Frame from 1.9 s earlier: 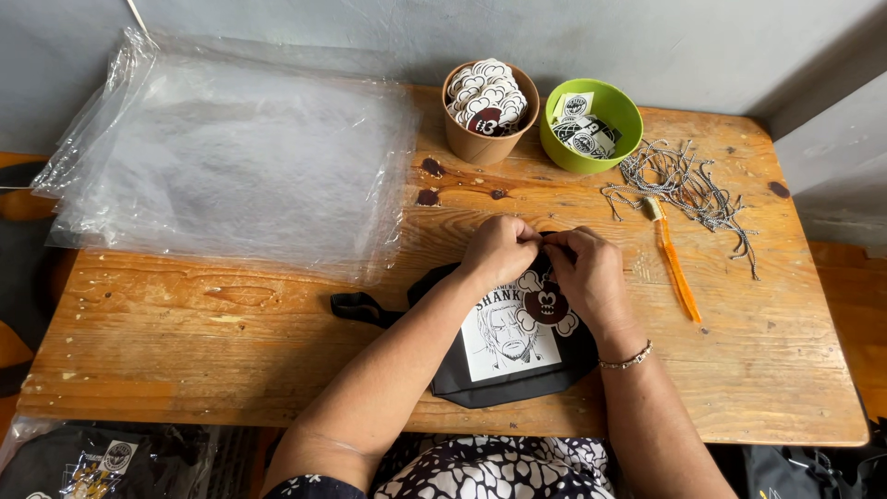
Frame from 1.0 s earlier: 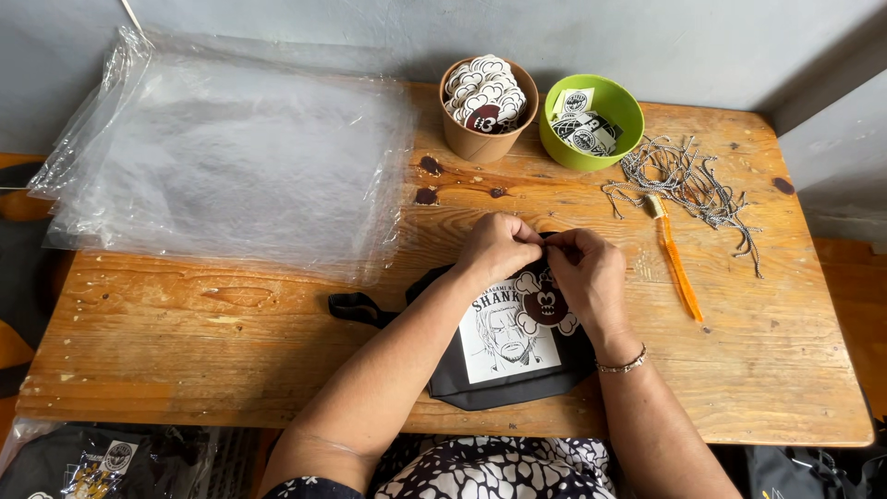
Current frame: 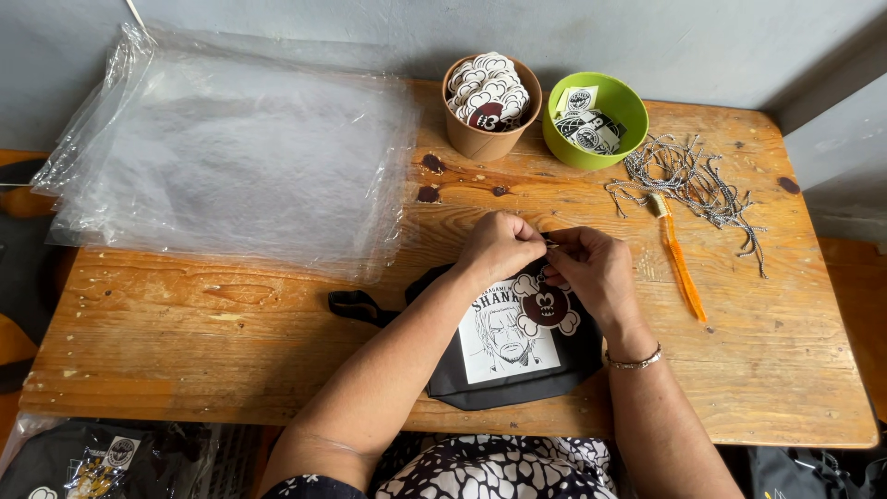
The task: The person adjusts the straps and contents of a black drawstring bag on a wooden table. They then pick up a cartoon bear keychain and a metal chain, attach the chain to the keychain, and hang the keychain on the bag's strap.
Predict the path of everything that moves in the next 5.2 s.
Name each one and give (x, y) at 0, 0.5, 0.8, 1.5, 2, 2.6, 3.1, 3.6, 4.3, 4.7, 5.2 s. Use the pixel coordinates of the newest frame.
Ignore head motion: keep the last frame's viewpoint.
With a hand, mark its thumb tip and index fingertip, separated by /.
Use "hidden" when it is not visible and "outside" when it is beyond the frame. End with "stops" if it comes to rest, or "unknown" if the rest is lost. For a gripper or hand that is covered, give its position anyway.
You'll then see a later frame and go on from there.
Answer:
left hand: (547, 247)/(546, 243) (538, 252)/(544, 252) (542, 253)/(542, 253) (536, 243)/(534, 251) (546, 245)/(542, 248) (544, 255)/(559, 250) (554, 269)/(561, 260) (553, 266)/(555, 259) (537, 252)/(541, 235) (537, 245)/(534, 221) (546, 241)/(549, 228)
right hand: (547, 254)/(549, 240) (540, 263)/(543, 254) (537, 265)/(541, 256) (543, 262)/(543, 249) (551, 279)/(552, 266) (561, 264)/(561, 254) (551, 250)/(557, 241) (571, 238)/(562, 235) (552, 248)/(553, 254) (547, 254)/(545, 257) (540, 257)/(542, 261)

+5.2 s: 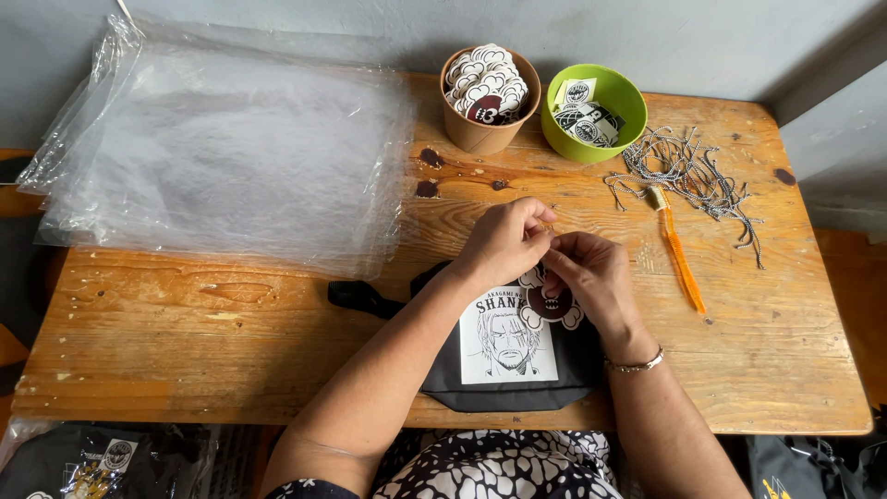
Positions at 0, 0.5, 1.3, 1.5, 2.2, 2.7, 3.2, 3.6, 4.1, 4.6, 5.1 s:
left hand: (546, 235)/(550, 221) (545, 240)/(548, 239) (545, 270)/(561, 249) (547, 273)/(567, 250) (552, 282)/(560, 256) (574, 298)/(558, 257) (560, 279)/(552, 260) (545, 278)/(544, 270) (561, 267)/(559, 267) (558, 244)/(555, 245) (555, 246)/(553, 247)
right hand: (540, 251)/(542, 255) (559, 239)/(557, 245) (553, 263)/(555, 257) (554, 264)/(556, 259) (555, 261)/(556, 252) (562, 260)/(560, 251) (566, 261)/(563, 251) (569, 264)/(565, 255) (565, 258)/(566, 250) (565, 251)/(564, 247) (558, 261)/(558, 253)

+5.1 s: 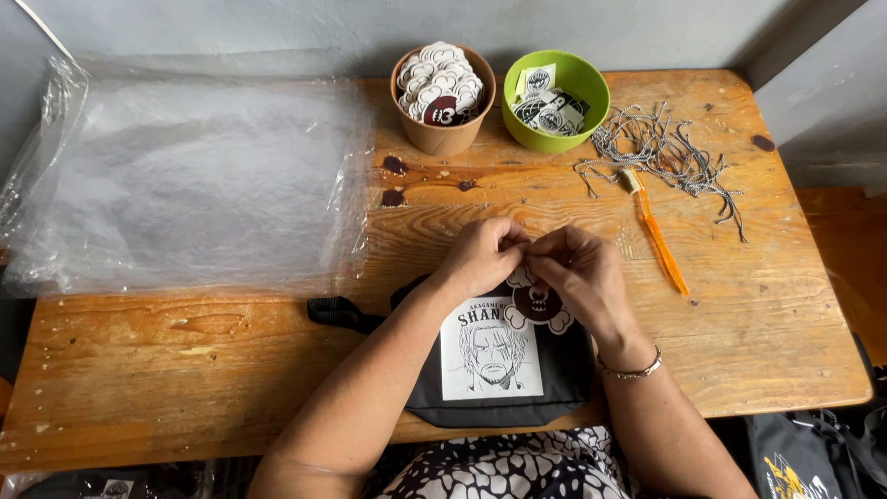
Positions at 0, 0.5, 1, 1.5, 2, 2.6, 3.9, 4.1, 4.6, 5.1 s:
skull and crossbones tag: (538, 298) (539, 303) (548, 305) (553, 304) (554, 304) (556, 306) (564, 309) (564, 308) (557, 305) (556, 303)
left hand: (529, 245)/(527, 246) (521, 244)/(521, 247) (531, 246)/(523, 252) (532, 252)/(533, 249) (524, 259)/(527, 253) (531, 258)/(533, 252) (543, 274)/(533, 268) stops
right hand: (531, 261)/(530, 253) (524, 252)/(531, 237) (523, 255)/(530, 254) (535, 253)/(534, 252) (535, 255)/(534, 251) (538, 261)/(537, 256) (534, 259)/(537, 251) (530, 259)/(531, 251) (535, 248)/(542, 244) (551, 239)/(553, 232)

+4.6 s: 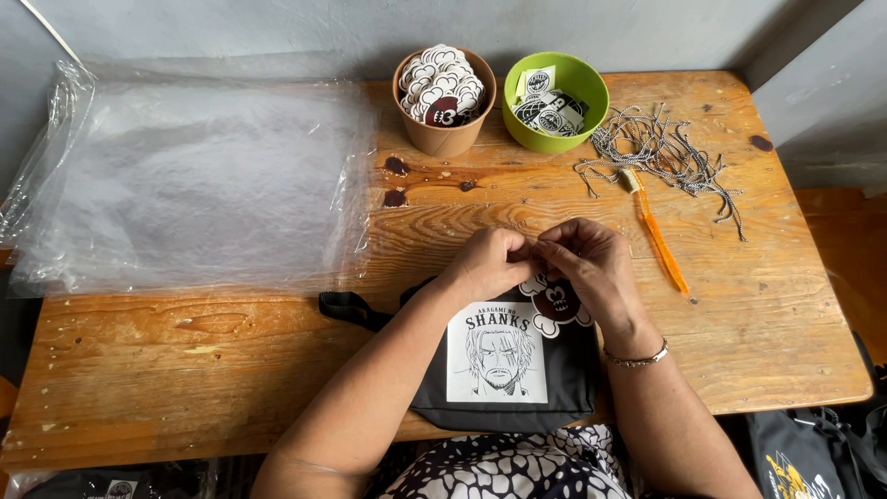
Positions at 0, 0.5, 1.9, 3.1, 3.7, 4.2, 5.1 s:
left hand: (539, 267)/(532, 268) (538, 266)/(532, 267) (531, 254)/(528, 251) (535, 240)/(533, 244) (535, 256)/(530, 251) (538, 276)/(536, 251) (533, 244)/(536, 247)
right hand: (536, 245)/(542, 240) (551, 235)/(554, 228) (548, 240)/(543, 240) (530, 255)/(531, 257) (537, 259)/(536, 253) (541, 266)/(541, 257) (537, 253)/(536, 251)

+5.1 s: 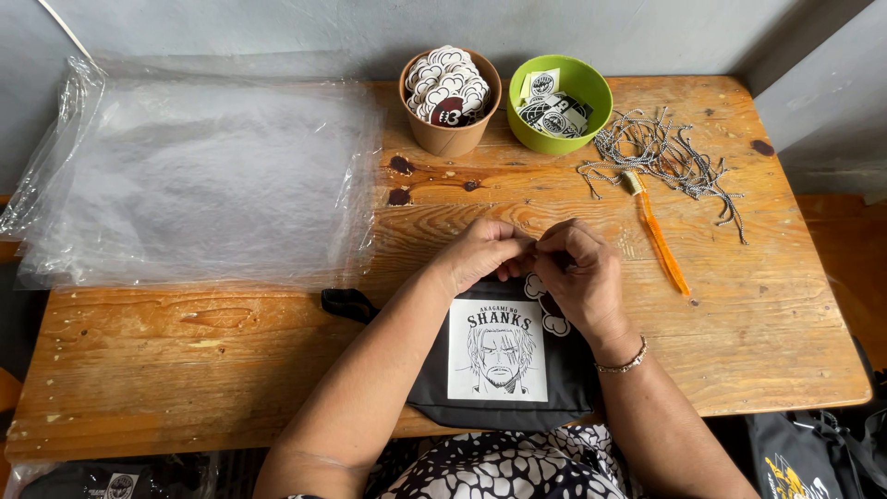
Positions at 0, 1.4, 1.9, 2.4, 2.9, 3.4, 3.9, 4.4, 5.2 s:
black pouch with Shanks print: (499, 349) (496, 349) (498, 339) (491, 287) (488, 288) (486, 266) stops
skull and crossbones tag: (554, 301) (563, 305) (558, 293) (540, 252) (538, 253) (540, 230) (539, 233) (539, 234) (538, 242)
left hand: (535, 245)/(539, 247) (529, 258)/(530, 258) (498, 285)/(499, 272) (489, 229)/(491, 213) (536, 326)/(483, 250) (495, 254)/(474, 215) (501, 262)/(468, 213) (499, 260)/(469, 212) (526, 130)/(531, 132)
right hand: (540, 252)/(539, 251) (580, 247)/(583, 243) (567, 268)/(576, 246) (577, 250)/(576, 225) (526, 276)/(523, 253) (528, 263)/(522, 252) (526, 260)/(527, 252) (529, 259)/(544, 243) (595, 127)/(590, 120)

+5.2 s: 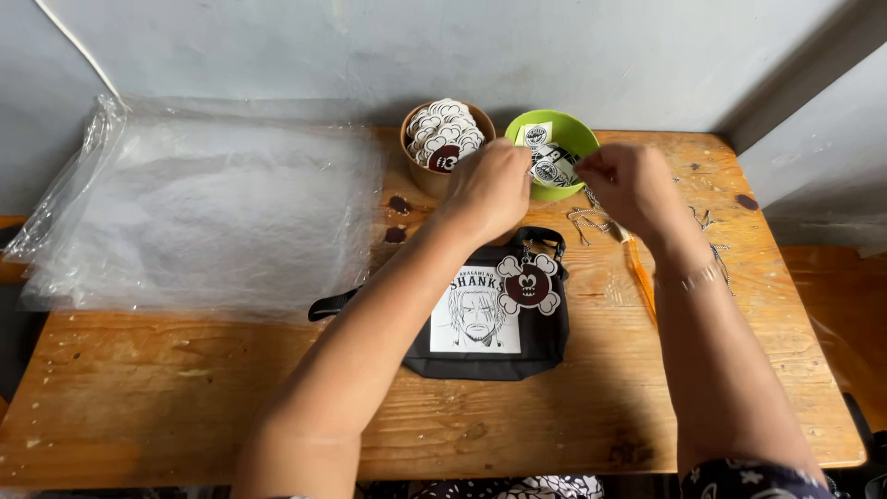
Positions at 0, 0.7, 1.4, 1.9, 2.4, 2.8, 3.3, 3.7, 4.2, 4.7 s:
black sticker with white lettering: hidden hidden (558, 141) (523, 230) (490, 273) (472, 307) (468, 351) (464, 357) stops
left hand: (519, 179)/(523, 182) (549, 160)/(543, 148) (541, 137)/(532, 129) (528, 216)/(537, 199) (489, 291)/(485, 266) (460, 313)/(465, 301) (433, 360)/(437, 344) (440, 367)/(437, 354) (405, 309)/(397, 299) (437, 285)/(382, 262)
right hand: (584, 179)/(580, 173) (549, 164)/(564, 163) (563, 145)/(569, 131) (559, 217)/(557, 208) (519, 300)/(509, 277) (506, 308)/(498, 299) (492, 344)/(487, 339) (496, 359)/(489, 349) (489, 319)/(484, 304) (525, 254)/(533, 233)

